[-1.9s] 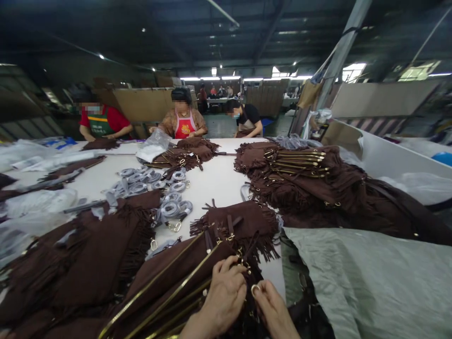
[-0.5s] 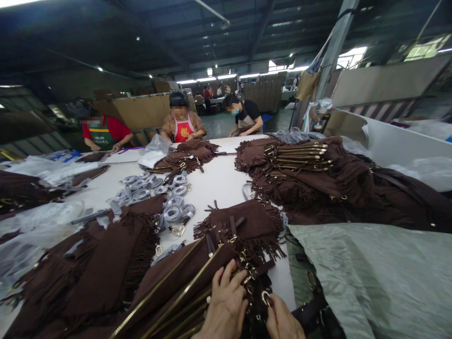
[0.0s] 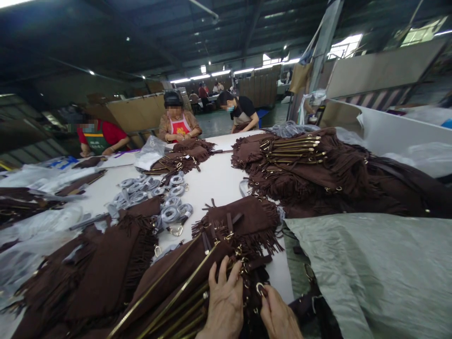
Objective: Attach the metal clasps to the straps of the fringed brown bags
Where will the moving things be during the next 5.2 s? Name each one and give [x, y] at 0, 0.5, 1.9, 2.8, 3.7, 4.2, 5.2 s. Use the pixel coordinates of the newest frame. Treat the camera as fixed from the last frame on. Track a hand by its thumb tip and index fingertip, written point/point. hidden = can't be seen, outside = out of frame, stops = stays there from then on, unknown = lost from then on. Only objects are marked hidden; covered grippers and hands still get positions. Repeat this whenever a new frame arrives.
brown strap with gold clasp: [262, 293] [258, 288] [251, 280] hidden hidden hidden hidden
brown strap with gold clasp: hidden hidden hidden [243, 270] [259, 278] [259, 283] [258, 285]
left hand: [242, 286]/[246, 275] [245, 279]/[250, 279] [248, 279]/[251, 277] [255, 321]/[259, 320] [229, 313]/[233, 298] [227, 313]/[228, 289] [216, 290]/[225, 286]
right hand: [267, 298]/[259, 289] [262, 292]/[255, 286] [255, 290]/[250, 278] [251, 270]/[247, 267] [265, 280]/[261, 277] [264, 283]/[265, 284] [265, 287]/[263, 288]

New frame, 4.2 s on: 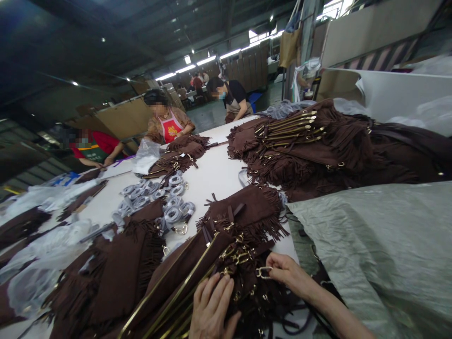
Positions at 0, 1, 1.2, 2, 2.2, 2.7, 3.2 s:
brown strap with gold clasp: [265, 272] [264, 274] [251, 274] [245, 278] [246, 278] hidden hidden
brown strap with gold clasp: hidden hidden hidden [310, 285] [310, 285] [309, 282] [304, 275]
left hand: [234, 306]/[233, 283] [221, 285]/[230, 280] [221, 284]/[229, 280] [243, 296]/[246, 281] [244, 285]/[246, 281] [245, 284]/[249, 285] [245, 286]/[250, 286]
right hand: [270, 271]/[271, 273] [272, 275]/[270, 276] [258, 280]/[249, 271] [250, 278]/[242, 279] [253, 278]/[244, 279] [313, 279]/[311, 280] [312, 287]/[306, 288]

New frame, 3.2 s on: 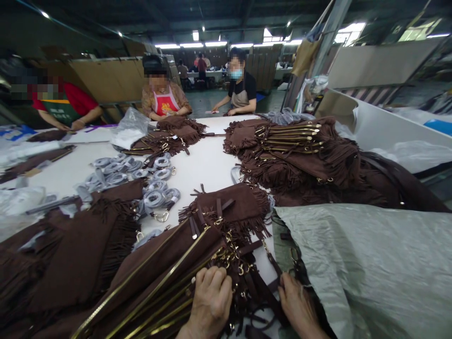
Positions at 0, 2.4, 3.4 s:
brown strap with gold clasp: [280, 275] [239, 316] [231, 274]
left hand: [227, 283]/[231, 283] [236, 321]/[240, 317] [223, 285]/[227, 283]
right hand: [284, 286]/[278, 286] [232, 328]/[226, 331] [239, 278]/[232, 269]

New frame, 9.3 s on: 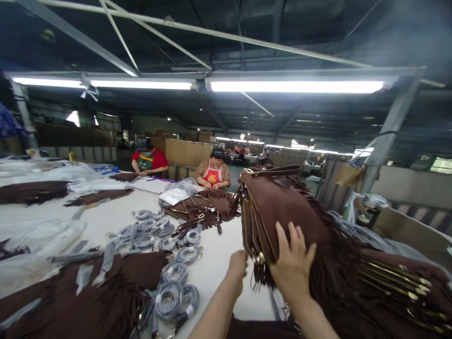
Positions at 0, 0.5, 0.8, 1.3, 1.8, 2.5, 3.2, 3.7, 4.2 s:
stack of fringed brown bags with gold trim: [290, 221] [211, 205] stops

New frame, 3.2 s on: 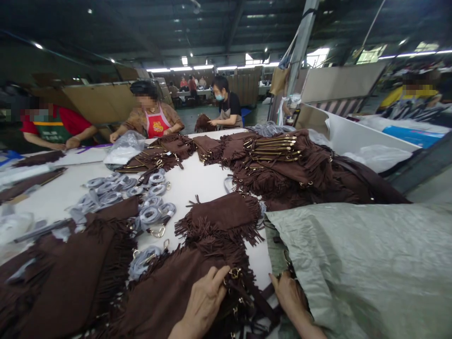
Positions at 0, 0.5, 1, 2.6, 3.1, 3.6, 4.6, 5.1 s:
fringed brown bag: [184, 285] [178, 294] [179, 296] [183, 286] stops
brown strap with gold clasp: [275, 285] [248, 272] [238, 294] hidden hidden hidden hidden hidden
left hand: [219, 284]/[230, 269] [230, 284]/[235, 283] [234, 279]/[239, 303] [233, 277]/[236, 282] [236, 289]/[237, 280] [230, 294]/[231, 276] [201, 267]/[199, 276] unknown
right hand: [276, 274]/[279, 277] [257, 284]/[252, 273] [241, 305]/[236, 284] [252, 280]/[247, 276] [253, 279]/[248, 275] [251, 285]/[247, 279] [259, 289]/[253, 287] unknown

